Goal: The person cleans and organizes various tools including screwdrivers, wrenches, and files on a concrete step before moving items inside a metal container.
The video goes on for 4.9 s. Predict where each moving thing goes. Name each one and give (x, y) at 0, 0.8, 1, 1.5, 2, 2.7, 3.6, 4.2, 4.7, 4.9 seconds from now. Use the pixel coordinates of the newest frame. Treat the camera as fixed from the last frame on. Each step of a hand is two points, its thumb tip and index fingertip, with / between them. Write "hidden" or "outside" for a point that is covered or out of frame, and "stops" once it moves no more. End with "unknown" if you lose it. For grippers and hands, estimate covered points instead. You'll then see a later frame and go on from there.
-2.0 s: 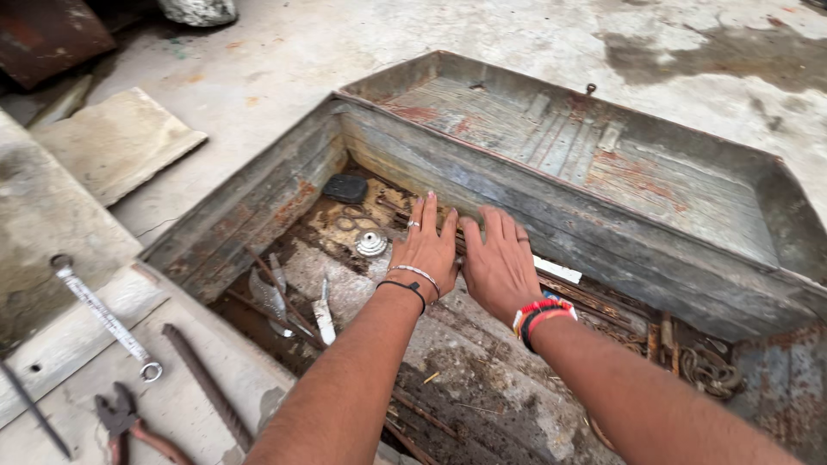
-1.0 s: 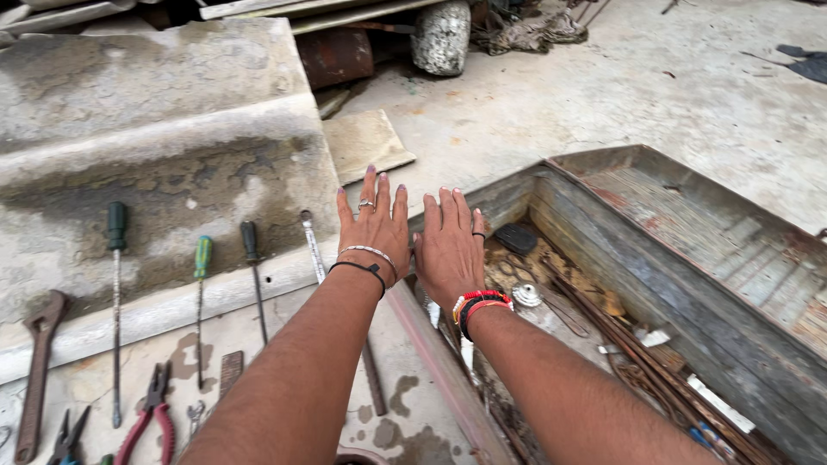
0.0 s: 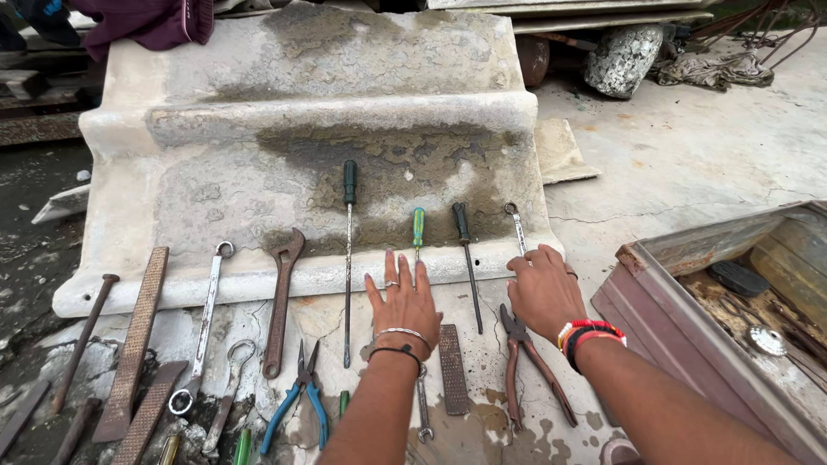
dark-handled screwdriver with dark shaft: (469, 265) (469, 265) (469, 265) (469, 265) (469, 265) (466, 257) (466, 256) (461, 242) stops
left hand: (438, 316)/(416, 262) (488, 277)/(464, 227) (487, 252)/(461, 204) (486, 224)/(472, 187) (463, 242)/(450, 240) (465, 258)/(455, 254) (469, 256)/(458, 254) (419, 241)/(408, 240) stops
right hand: (512, 286)/(513, 268) (512, 250)/(513, 226) (518, 222)/(519, 199) (516, 213)/(515, 198) (525, 225)/(523, 221) (470, 274)/(475, 276) (472, 276)/(474, 276) (423, 256)/(434, 250) (418, 258)/(420, 257) (417, 258)/(416, 256)

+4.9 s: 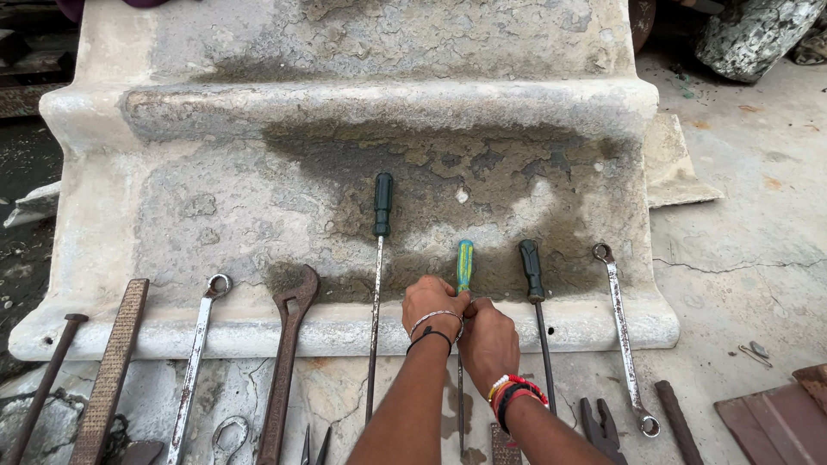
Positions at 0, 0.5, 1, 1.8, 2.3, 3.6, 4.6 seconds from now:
light green and yellow handled screwdriver: (461, 320) (461, 321) (461, 322) (477, 310) (504, 256) (466, 315) (468, 315)
left hand: (469, 295)/(450, 297) (469, 299)/(454, 301) (469, 298)/(451, 298) (448, 268)/(446, 281) (451, 275)/(457, 281) (460, 332)/(456, 327) (466, 331)/(452, 326)
right hand: (469, 323)/(468, 319) (465, 325)/(470, 320) (463, 324)/(469, 318) (484, 318)/(465, 286) (484, 266)/(467, 263) (474, 332)/(473, 320) (466, 342)/(473, 322)

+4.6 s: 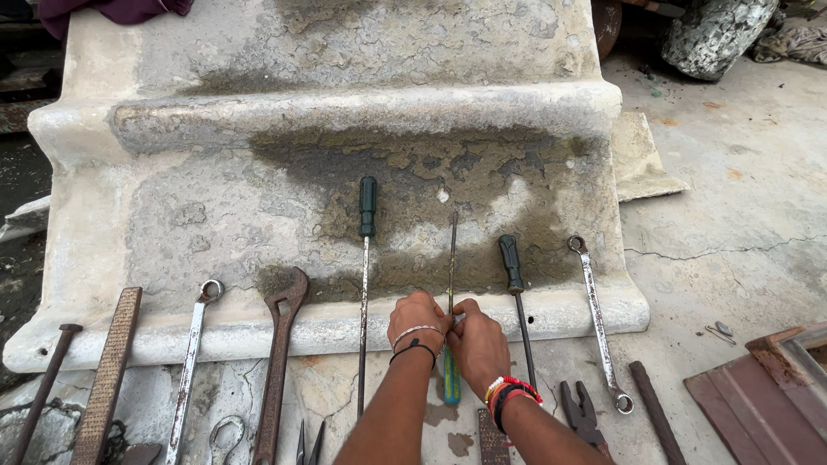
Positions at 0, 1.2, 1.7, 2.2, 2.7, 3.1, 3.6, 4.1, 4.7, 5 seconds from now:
dark-handled screwdriver with dark shaft: (521, 315) (521, 315) (521, 315) (521, 315) (521, 315) (521, 315) (521, 315) (534, 320) (565, 336) (569, 253)
left hand: (451, 323)/(437, 318) (449, 324)/(433, 318) (450, 322)/(428, 313) (452, 322)/(423, 307) (452, 325)/(421, 307) (453, 326)/(423, 308) (471, 303)/(454, 294) (501, 318)/(521, 304) (523, 307)/(530, 302) (538, 251)/(522, 250)
right hand: (451, 332)/(457, 313) (446, 337)/(455, 316) (445, 342)/(453, 315) (446, 340)/(452, 315) (446, 345)/(449, 316) (444, 344)/(452, 312) (499, 305)/(499, 292) (526, 331)/(532, 318) (541, 309)/(534, 306) (568, 286)/(558, 265)

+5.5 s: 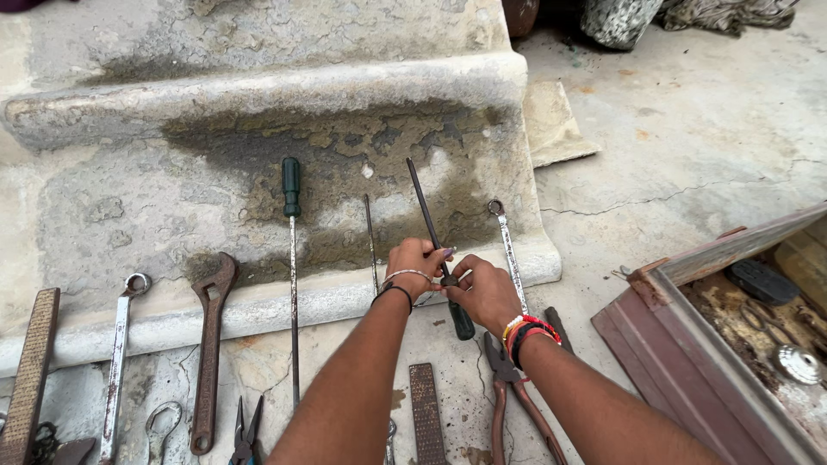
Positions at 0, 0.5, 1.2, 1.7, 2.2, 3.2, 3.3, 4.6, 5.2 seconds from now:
dark-handled screwdriver with dark shaft: (438, 251) (443, 258) (445, 264) (446, 266) (451, 258) stops
left hand: (450, 252)/(448, 260) (449, 266)/(435, 259) (445, 273)/(440, 270) (449, 276)/(440, 272) (454, 269)/(439, 270) (423, 286)/(414, 265) (400, 288)/(383, 262) (132, 423)/(118, 395) (128, 462)/(131, 443)
right hand: (446, 293)/(459, 279) (445, 300)/(458, 291) (445, 301)/(459, 290) (449, 295)/(463, 286) (482, 274)/(486, 274) (442, 292)/(457, 269) (432, 292)/(441, 268) (248, 369)/(251, 359) (274, 368)/(273, 358)

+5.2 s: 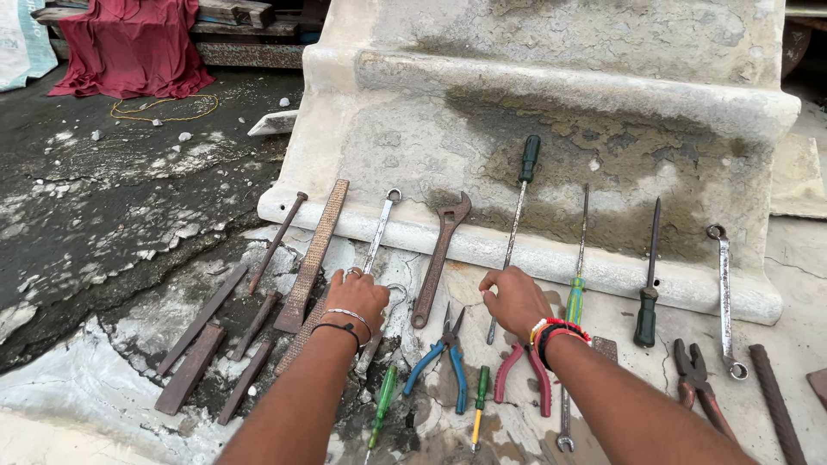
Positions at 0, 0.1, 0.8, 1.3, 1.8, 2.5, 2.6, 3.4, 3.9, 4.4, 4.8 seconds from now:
left hand: (377, 315)/(379, 305) (381, 309)/(382, 297) (404, 321)/(399, 319) (436, 364)/(425, 339) (426, 347)/(429, 340) (429, 347)/(431, 336) (429, 346)/(430, 335) (439, 349)/(428, 333) (467, 352)/(471, 346) (455, 344)/(458, 341) (500, 369)/(490, 359)
right hand: (486, 294)/(485, 288) (496, 286)/(495, 282) (492, 307)/(492, 305) (445, 352)/(462, 351) (451, 350)/(466, 350) (451, 346)/(465, 346) (452, 347)/(465, 347) (466, 322)/(478, 335) (510, 328)/(518, 337) (563, 340)/(562, 337) (555, 366)/(562, 361)

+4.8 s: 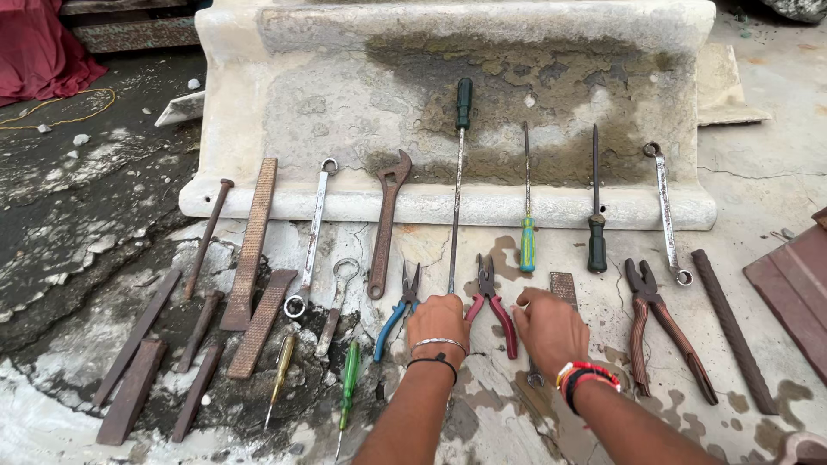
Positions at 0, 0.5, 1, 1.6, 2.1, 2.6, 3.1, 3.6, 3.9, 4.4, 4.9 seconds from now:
left hand: (463, 324)/(452, 317) (472, 319)/(468, 311) (445, 325)/(436, 321) (419, 315)/(417, 316) (419, 321)/(414, 319) (424, 325)/(412, 308) (391, 331)/(379, 309) (335, 327)/(332, 316) (308, 342)/(308, 332) (274, 348)/(275, 342) (315, 353)/(316, 338)
right hand: (515, 311)/(522, 305) (498, 316)/(511, 315) (475, 337)/(481, 329) (452, 388)/(448, 355) (446, 394)/(451, 343) (447, 338)/(460, 301) (432, 302)/(446, 259) (379, 317)/(383, 284) (352, 358)/(357, 330) (339, 373)/(352, 343) (339, 364)/(355, 334)

